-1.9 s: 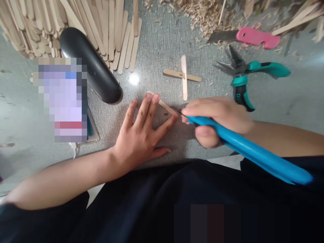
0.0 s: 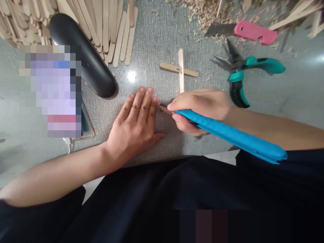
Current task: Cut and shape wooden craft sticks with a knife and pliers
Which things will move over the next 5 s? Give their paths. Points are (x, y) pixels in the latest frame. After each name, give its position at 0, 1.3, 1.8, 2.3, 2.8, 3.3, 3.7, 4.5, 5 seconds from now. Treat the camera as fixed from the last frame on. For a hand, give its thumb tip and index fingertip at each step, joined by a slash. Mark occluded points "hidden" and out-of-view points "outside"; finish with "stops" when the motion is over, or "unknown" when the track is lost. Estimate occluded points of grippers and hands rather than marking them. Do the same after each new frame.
blue utility knife: (223, 132) (242, 130) (231, 127) (223, 134) (229, 127) (224, 136) (227, 139) (224, 140) (219, 147)
wooden craft stick: (159, 106) (159, 106) (160, 106) (160, 106) (160, 107) (160, 107) (161, 107) (162, 109) (163, 117)
left hand: (161, 132)/(158, 97) (165, 134)/(159, 96) (165, 134)/(160, 97) (163, 133)/(158, 98) (162, 133)/(158, 98) (162, 129)/(161, 96) (162, 129)/(163, 98) (162, 131)/(163, 100) (151, 115)/(150, 116)
right hand: (171, 115)/(167, 114) (182, 113)/(175, 109) (174, 114)/(168, 109) (171, 116)/(168, 111) (173, 114)/(166, 112) (172, 115)/(169, 116) (174, 117)/(170, 119) (176, 118)/(172, 119) (176, 138)/(171, 136)

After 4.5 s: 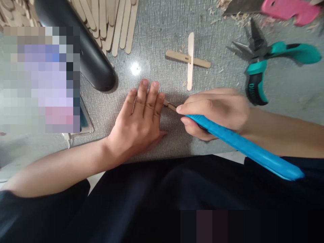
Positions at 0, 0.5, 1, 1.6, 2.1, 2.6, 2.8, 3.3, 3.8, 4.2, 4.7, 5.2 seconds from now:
blue utility knife: (235, 142) (228, 148) (219, 141) (206, 132) (234, 139) (244, 159) (209, 150) (206, 148) (205, 149) (206, 149) (213, 150) (214, 151)
wooden craft stick: (166, 104) (166, 114) (170, 104) (167, 115) (164, 119) (165, 117) (162, 114) stops
left hand: (165, 128)/(167, 94) (153, 110)/(152, 112) (159, 110)/(159, 116) (164, 121)/(157, 125) (155, 116)/(146, 123) (152, 106)/(143, 115) (151, 106)/(145, 112) (150, 107)/(147, 113) (150, 106)/(146, 112) (151, 105)/(145, 114) (146, 107)/(143, 114) (146, 108)/(142, 114)
right hand: (180, 115)/(177, 116) (180, 136)/(174, 134) unknown

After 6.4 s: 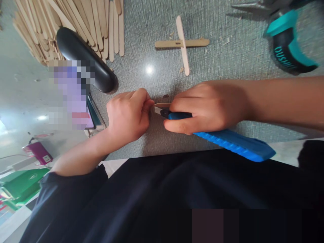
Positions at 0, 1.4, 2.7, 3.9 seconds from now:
blue utility knife: (215, 136) (218, 137) (226, 140) (177, 91)
wooden craft stick: (161, 103) (161, 103) (163, 103) (178, 155)
left hand: (147, 102)/(144, 108) (147, 102)/(144, 109) (149, 102)/(143, 110) (171, 170)/(172, 167)
right hand: (176, 126)/(162, 124) (173, 123)/(164, 124) (167, 133)/(170, 122) (166, 78)/(151, 79)

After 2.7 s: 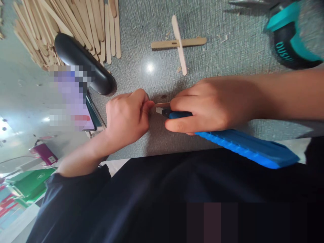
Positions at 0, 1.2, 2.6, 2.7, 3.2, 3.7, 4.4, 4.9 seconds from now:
blue utility knife: (225, 140) (176, 94) (173, 84) stops
wooden craft stick: (161, 103) (176, 156) (142, 101) (139, 101) (137, 103) (141, 103) (143, 104) (143, 106)
teal and black needle-nose pliers: (286, 12) (286, 12) (237, 30) (206, 61) (194, 93) (194, 97) (192, 99) (191, 101)
left hand: (148, 103)/(142, 111) (169, 170)/(170, 168) (152, 107)/(150, 105) (146, 107)/(147, 106) (141, 114)/(148, 113) (146, 115)/(150, 114) (149, 117)/(151, 118) (148, 118)/(151, 118)
right hand: (165, 134)/(169, 122) (163, 79)/(149, 80) (221, 52)/(223, 32) (201, 76)/(197, 59) (189, 102)/(182, 94) (188, 104)/(180, 96) (188, 105)/(180, 100) (188, 107)/(182, 102)

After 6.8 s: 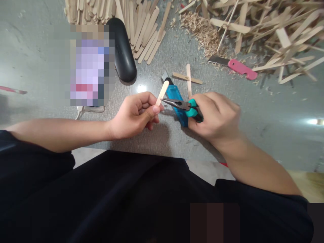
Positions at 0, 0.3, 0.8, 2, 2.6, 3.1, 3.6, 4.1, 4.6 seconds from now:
wooden craft stick: (160, 99) (162, 96) (164, 101) (158, 90) (160, 92) (163, 94) (163, 96) (162, 101) (161, 102)
teal and black needle-nose pliers: (190, 108) (191, 109) (194, 120) (206, 93) (196, 106) (192, 110) stops
left hand: (176, 114)/(157, 113) (161, 107)/(156, 111) (157, 106)/(157, 110) (162, 100)/(157, 101) (166, 101)/(160, 103) (170, 104)/(161, 108) (168, 105)/(161, 108) (168, 111)/(157, 112) (172, 114)/(158, 114)
right hand: (190, 111)/(184, 105) (194, 114)/(183, 109) (183, 129)/(192, 135) (206, 102)/(203, 85) (196, 111)/(188, 97) (187, 115)/(180, 106) (186, 117)/(179, 109) (191, 117)/(184, 111) (191, 114)/(185, 110)

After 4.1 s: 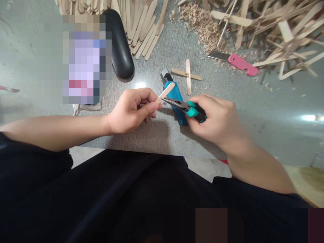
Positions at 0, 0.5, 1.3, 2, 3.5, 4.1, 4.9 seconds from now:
left hand: (166, 108)/(155, 110) (171, 112)/(156, 112) (176, 108)/(156, 110) (174, 118)/(156, 116) (166, 103)/(159, 107) (163, 105)/(161, 109) (174, 114)/(157, 112)
right hand: (190, 114)/(183, 109) (190, 111)/(185, 107) (184, 117)/(180, 111) (187, 109)/(186, 102) (187, 113)/(183, 109) (185, 114)/(183, 111) (194, 114)/(187, 110)

